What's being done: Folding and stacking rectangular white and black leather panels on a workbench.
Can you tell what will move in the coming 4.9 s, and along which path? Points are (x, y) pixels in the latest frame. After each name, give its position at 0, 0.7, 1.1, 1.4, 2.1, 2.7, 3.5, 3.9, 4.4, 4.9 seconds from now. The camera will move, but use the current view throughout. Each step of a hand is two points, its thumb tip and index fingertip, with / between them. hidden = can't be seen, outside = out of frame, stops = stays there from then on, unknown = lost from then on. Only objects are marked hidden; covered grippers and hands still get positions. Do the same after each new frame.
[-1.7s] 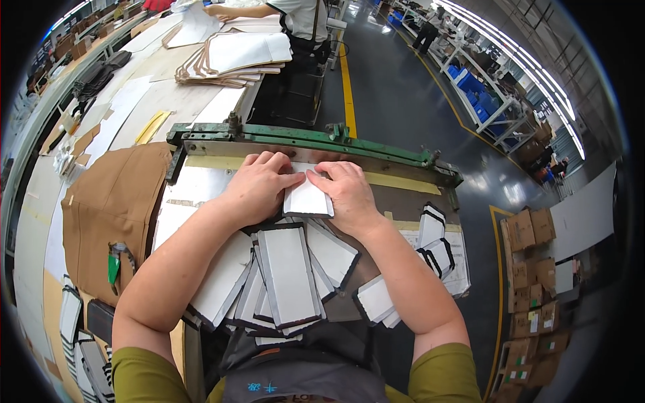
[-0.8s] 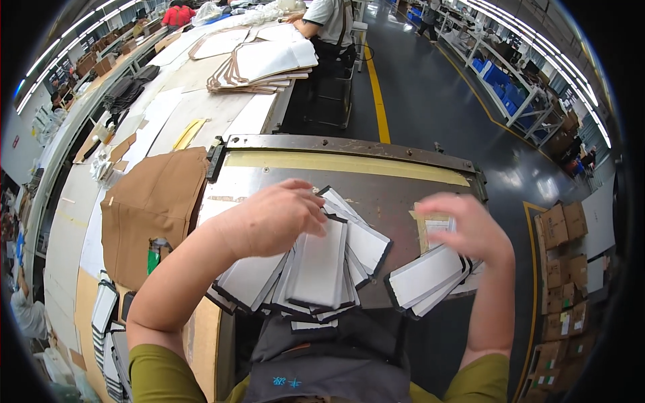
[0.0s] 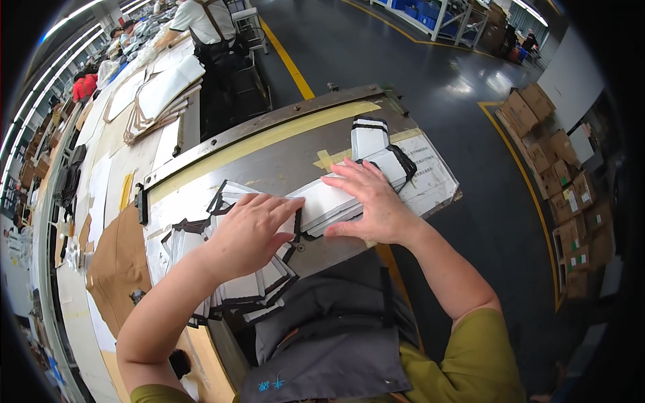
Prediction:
white panel with black edges: (331, 196) (358, 134) (338, 68) (244, 165) (250, 171) (247, 181) (238, 151) (241, 158) (243, 167) (244, 170)
left hand: (289, 239)/(300, 203) (347, 232)/(355, 202) (291, 170)/(289, 148) (227, 172)/(233, 164) (234, 180)/(238, 165) (231, 181)/(235, 169) (234, 180)/(244, 155) (230, 184)/(243, 169) (227, 180)/(238, 165) (229, 181)/(237, 167)
right hand: (332, 233)/(328, 179) (369, 146)/(363, 168) (310, 68)/(313, 61) (254, 166)/(240, 158) (259, 169)/(243, 160) (261, 170)/(245, 161) (250, 180)/(243, 178) (260, 179)/(247, 154) (269, 170)/(246, 160) (264, 169)/(244, 159)

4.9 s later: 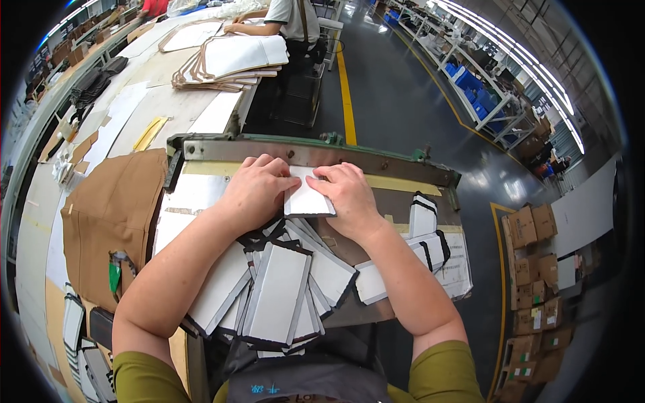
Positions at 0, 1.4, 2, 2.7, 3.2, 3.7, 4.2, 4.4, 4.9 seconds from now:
white panel with black edges: (307, 192) (303, 278) stops
white panel with black edges: (387, 274) (383, 268) (407, 259) (449, 110) (306, 195) (311, 196) (294, 203) (297, 183) (330, 180)
left hand: (282, 193)/(297, 183) (305, 256)/(323, 255) (344, 281)/(359, 252) (355, 195)/(349, 149) (282, 189)/(295, 177) (283, 193)/(299, 177) (272, 191)/(283, 183) (281, 192)/(289, 182) (279, 195)/(304, 174)
right hand: (322, 200)/(309, 181) (374, 291)/(381, 257) (405, 271)/(407, 270) (430, 120)/(440, 120) (313, 201)/(304, 181) (318, 194)/(307, 176) (312, 193)/(305, 179) (314, 190)/(318, 181) (315, 201)/(311, 197)

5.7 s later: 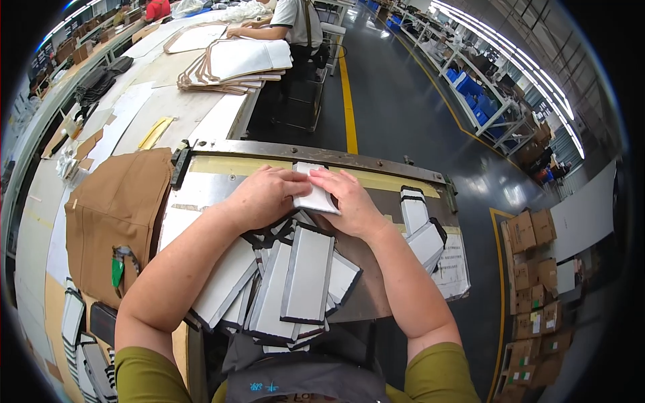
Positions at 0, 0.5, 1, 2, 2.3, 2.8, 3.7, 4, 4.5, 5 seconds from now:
white panel with black edges: (313, 188) (313, 194) (312, 204) (293, 283) stops
white panel with black edges: (423, 247) (423, 247) (423, 247) (423, 247) (420, 283) (514, 244) (413, 238) (490, 140) (317, 185) (315, 191)
left hand: (290, 202)/(309, 190) (288, 192)/(303, 180) (282, 199)/(296, 190) (317, 284)/(341, 279) (369, 285)/(402, 258) (368, 280)/(396, 258) (366, 270)/(386, 262) (370, 272)/(389, 261) (289, 196)/(310, 183) (289, 196)/(307, 186)
right hand: (318, 211)/(313, 180) (321, 207)/(311, 179) (319, 208)/(312, 186) (408, 295)/(416, 245) (404, 308)/(392, 286) (497, 255)/(482, 267) (398, 246)/(407, 241) (476, 143)/(468, 150) (326, 198)/(314, 188) (329, 202)/(314, 186)

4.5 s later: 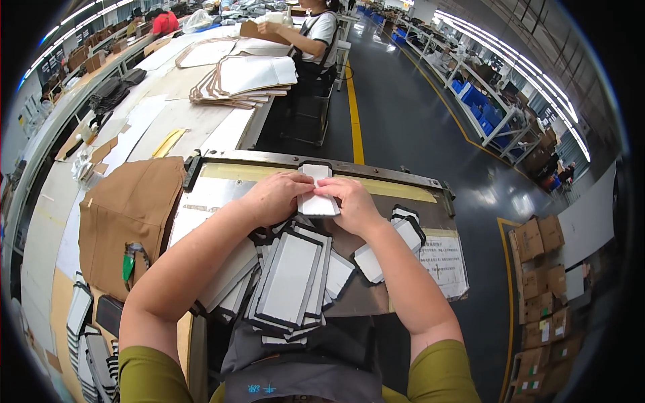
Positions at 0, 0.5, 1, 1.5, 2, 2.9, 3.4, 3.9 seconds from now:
white panel with black edges: (317, 189) (317, 195) (315, 198) (317, 197) (318, 201) (317, 193) (316, 201) (311, 206)
left hand: (293, 200)/(312, 189) (292, 200)/(309, 191) (290, 200)/(300, 189) (288, 199)/(302, 189) (287, 195)/(300, 188) (290, 198)/(305, 188) (290, 202)/(306, 195) (287, 204)/(300, 198)

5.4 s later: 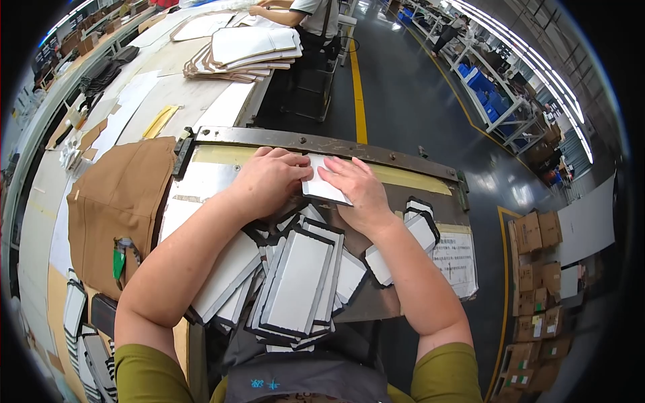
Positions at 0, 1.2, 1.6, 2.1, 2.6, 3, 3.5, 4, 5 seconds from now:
white panel with black edges: (324, 180) (329, 242) (324, 265) stops
white panel with black edges: (400, 249) (400, 249) (400, 249) (402, 261) (417, 259) (463, 193) (317, 185) (327, 184) (323, 200)
left hand: (294, 184)/(308, 175) (298, 217)/(313, 220) (324, 255)/(341, 248) (373, 313)/(392, 289) (418, 268)/(423, 261) (383, 284)/(400, 267) (298, 182)/(310, 168) (296, 188)/(313, 171) (298, 195)/(314, 181)
right hand: (337, 196)/(320, 172) (398, 248)/(391, 219) (367, 201)/(364, 186) (408, 310)/(412, 258) (398, 281)/(411, 248) (461, 193)/(454, 201) (328, 192)/(317, 175) (333, 199)/(323, 176) (331, 199)/(325, 178)

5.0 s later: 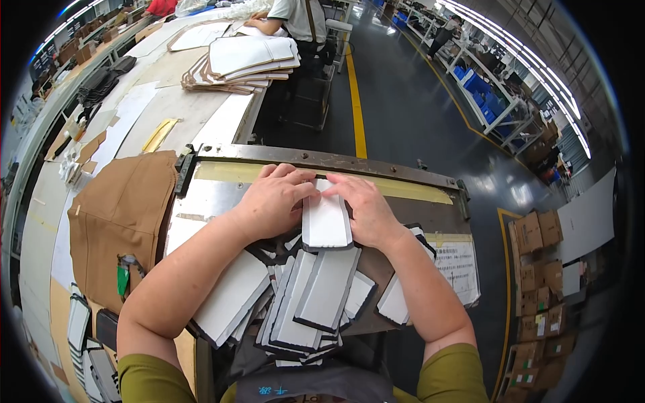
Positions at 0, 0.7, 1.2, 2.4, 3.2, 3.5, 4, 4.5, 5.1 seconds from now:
white panel with black edges: (326, 215) (349, 168) (327, 193) (316, 201) (304, 292) stops
white panel with black edges: (405, 282) (405, 282) (405, 282) (405, 282) (405, 282) (397, 279) (361, 163) (319, 200) (324, 203)
left hand: (301, 210)/(316, 196) (301, 169)/(301, 130) (301, 203)/(321, 196) (290, 219)/(311, 204) (357, 278)/(378, 271) (370, 258)/(386, 250) (352, 225)/(348, 204) (297, 202)/(316, 186) (297, 207)/(314, 188)
right hand: (334, 213)/(327, 192) (365, 184)/(363, 179) (335, 217)/(327, 183) (340, 217)/(335, 185) (385, 324)/(390, 281) (391, 291)/(395, 273) (366, 166)/(363, 149) (334, 200)/(324, 185) (334, 205)/(325, 188)

